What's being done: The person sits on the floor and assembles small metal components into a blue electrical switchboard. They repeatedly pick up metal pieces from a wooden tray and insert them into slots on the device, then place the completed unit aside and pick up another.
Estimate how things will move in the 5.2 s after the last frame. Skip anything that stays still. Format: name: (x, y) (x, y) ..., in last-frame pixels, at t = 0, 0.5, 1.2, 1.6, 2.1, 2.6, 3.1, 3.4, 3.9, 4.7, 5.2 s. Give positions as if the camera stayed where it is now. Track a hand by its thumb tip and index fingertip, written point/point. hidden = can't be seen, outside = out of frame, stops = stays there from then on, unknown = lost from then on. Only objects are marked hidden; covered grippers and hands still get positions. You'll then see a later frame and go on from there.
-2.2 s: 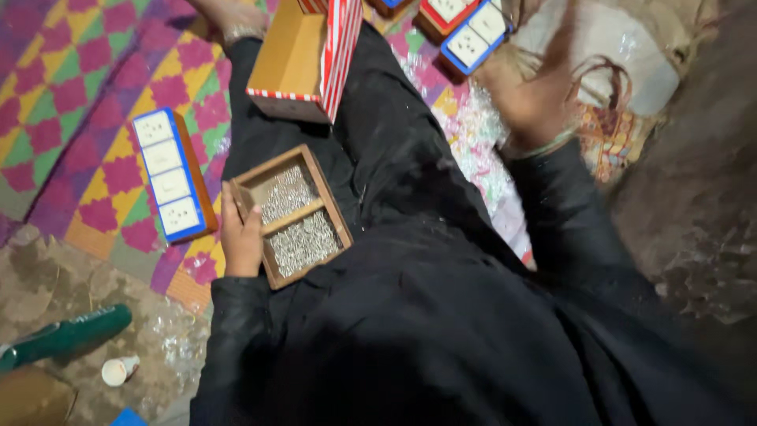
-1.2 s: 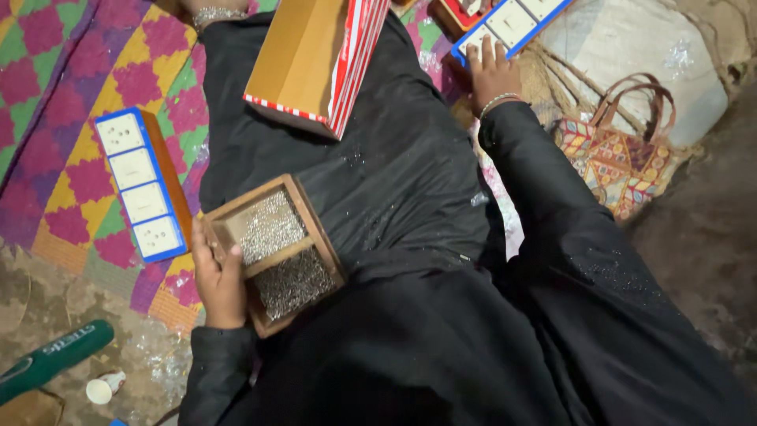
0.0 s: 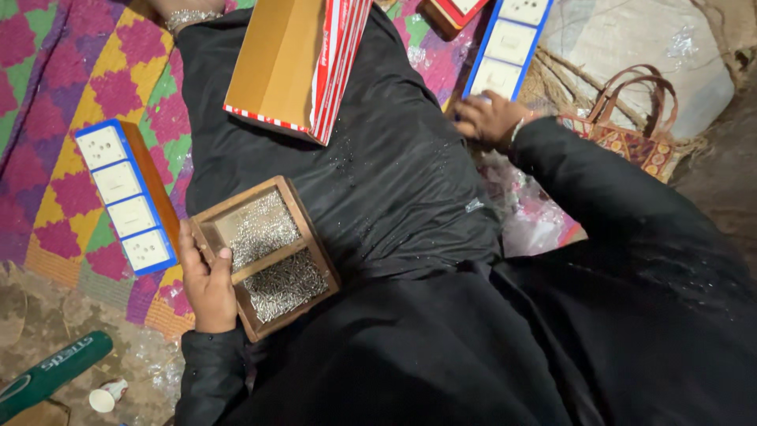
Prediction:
blue switchboard panel: (505, 57) (484, 85) (483, 72) (466, 113) (485, 150) (476, 115) (480, 119) (478, 121) (483, 128) (487, 127) (492, 134)
wooden tray of small metal pieces: (266, 258) (264, 255) (263, 256) (264, 254) (267, 250) (271, 246) (271, 245) (271, 245) (269, 243) (267, 238) (266, 235)
left hand: (226, 251)/(186, 221) (225, 248)/(186, 218) (223, 250)/(183, 222) (223, 249)/(181, 221) (227, 247)/(184, 218) (234, 240)/(189, 211) (231, 239)/(189, 210) (234, 238)/(192, 210) (230, 238)/(189, 209) (229, 234)/(187, 204) (226, 230)/(185, 199)
right hand: (472, 133)/(455, 123) (463, 129)/(468, 95) (454, 116)/(471, 59) (460, 159)/(460, 108) (487, 101)/(541, 44) (476, 126)/(497, 80) (472, 139)/(495, 98) (471, 142)/(502, 100) (471, 142)/(510, 99) (471, 151)/(508, 109) (477, 153)/(518, 112)

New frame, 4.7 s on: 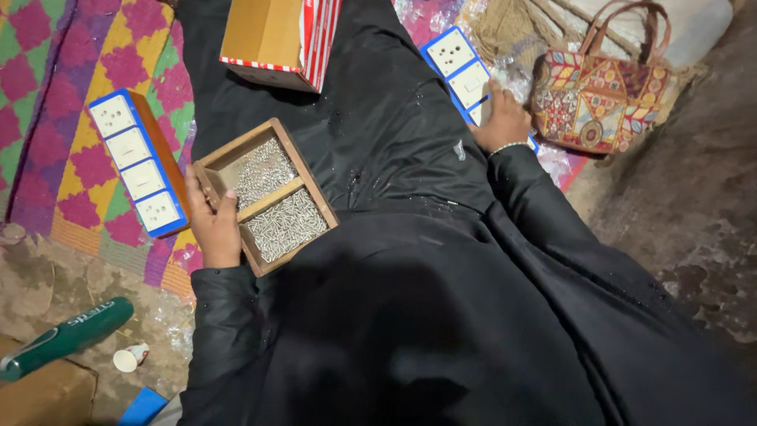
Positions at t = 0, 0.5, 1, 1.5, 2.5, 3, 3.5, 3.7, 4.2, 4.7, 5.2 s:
blue switchboard panel: (475, 95) (481, 99) (491, 98) (472, 81) (291, 195) (304, 193) (306, 202) (307, 202) (316, 192) (312, 189) (265, 173)
wooden tray of small metal pieces: (267, 198) (267, 195) (264, 197) (264, 206) (258, 217) stops
left hand: (231, 195)/(193, 166) (229, 191)/(190, 162) (226, 193)/(187, 163) (223, 208)/(181, 173) (218, 210)/(184, 185) (221, 187)/(195, 163) (217, 172)/(201, 160) (227, 177)/(212, 162) (232, 173)/(220, 162) (235, 166)/(221, 153) (216, 144)/(228, 121)
right hand: (463, 122)/(495, 78) (468, 121)/(504, 77) (482, 126)/(517, 74) (472, 121)/(512, 52) (339, 213)/(322, 149) (337, 213)/(331, 160) (345, 215)/(336, 170) (342, 216)/(332, 171) (432, 145)/(521, 85) (352, 163)/(332, 79) (294, 203)/(244, 153)

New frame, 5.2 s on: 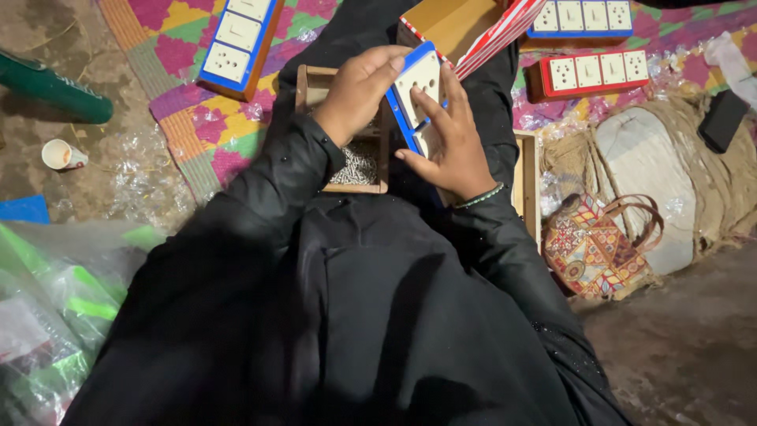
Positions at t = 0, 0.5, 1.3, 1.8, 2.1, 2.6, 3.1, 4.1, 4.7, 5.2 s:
blue switchboard panel: (426, 118) (422, 112) (464, 143) (443, 161) (444, 162) (440, 165) stops
left hand: (400, 62)/(417, 57) (406, 62)/(420, 56) (337, 83)/(334, 66) (356, 96)/(357, 96) (351, 95)/(353, 91) (352, 90)/(347, 88) (363, 72)/(355, 73) (431, 82)/(430, 79) stops
right hand: (398, 156)/(416, 90) (400, 138)/(409, 82) (476, 81)/(475, 41) (455, 107)/(446, 67) (460, 108)/(448, 75) (459, 114)/(442, 87) (460, 116)/(440, 90) (455, 121)/(434, 92) stops

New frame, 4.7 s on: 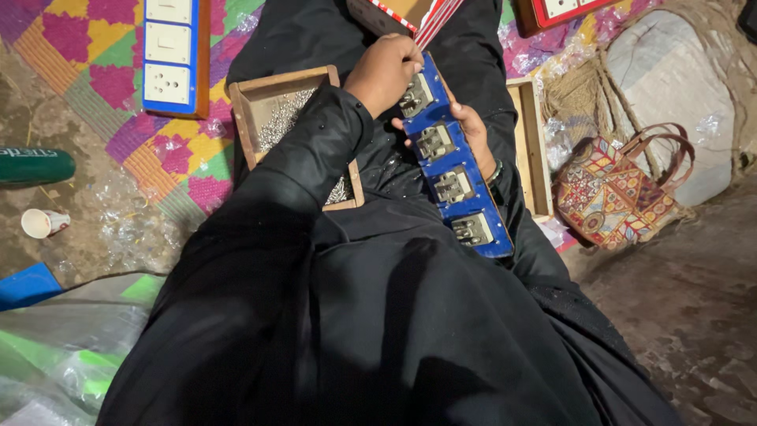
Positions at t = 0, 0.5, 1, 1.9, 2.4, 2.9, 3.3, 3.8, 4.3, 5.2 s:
left hand: (419, 66)/(415, 62) (419, 67)/(416, 64) (415, 65)/(412, 69) (417, 69)/(411, 72) (418, 67)/(414, 70) (411, 65)/(415, 66) (406, 67)/(418, 71) (407, 70)/(419, 73) (410, 71)/(420, 74) (439, 55)/(438, 49)
right hand: (454, 105)/(421, 77) (454, 107)/(423, 78) (450, 108)/(425, 75) (450, 111)/(426, 73) (449, 112)/(425, 75) (450, 110)/(427, 71) (449, 108)/(425, 74) (450, 109)/(427, 68) (447, 107)/(428, 65) (452, 125)/(441, 62)

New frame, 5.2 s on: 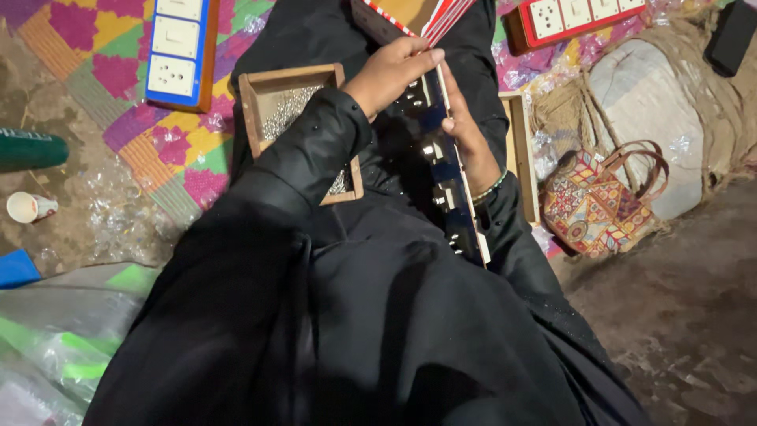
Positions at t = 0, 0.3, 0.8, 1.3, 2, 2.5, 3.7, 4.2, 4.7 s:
left hand: (435, 56)/(433, 52) (448, 65)/(448, 71) (441, 67)/(440, 77) (401, 55)/(395, 56) (328, 97)/(329, 92) (329, 91)/(327, 89) (431, 113)/(430, 108) (434, 112)/(430, 108) (437, 121)/(437, 119)
right hand: (447, 120)/(437, 63) (447, 140)/(448, 70) (444, 167)/(445, 94) (443, 159)/(436, 114) (461, 156)/(440, 106) (471, 156)/(447, 105) stops

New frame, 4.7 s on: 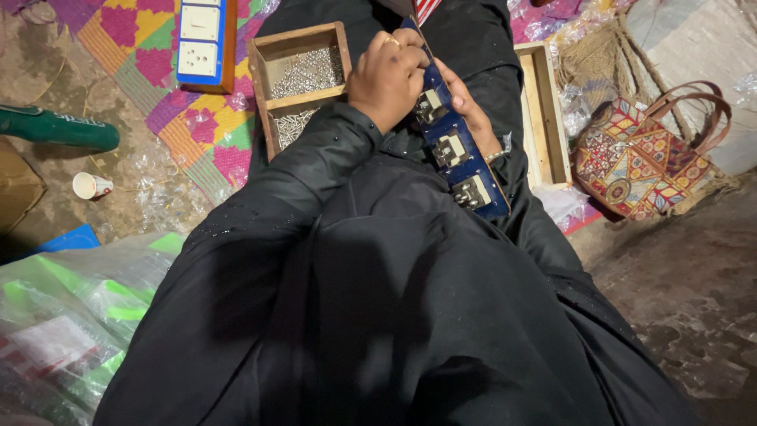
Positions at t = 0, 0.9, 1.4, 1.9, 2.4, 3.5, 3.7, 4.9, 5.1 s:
left hand: (421, 71)/(421, 68) (410, 79)/(420, 65) (410, 84)/(421, 66) (312, 62)/(306, 51) (315, 72)/(316, 68) (399, 70)/(398, 67) (414, 78)/(412, 74) (420, 77)/(414, 76) (419, 81)/(422, 75)
right hand: (455, 95)/(428, 58) (456, 96)/(428, 60) (456, 97)/(430, 61) (441, 111)/(418, 65) (435, 111)/(424, 84) (455, 96)/(427, 67) (456, 97)/(428, 71) stops

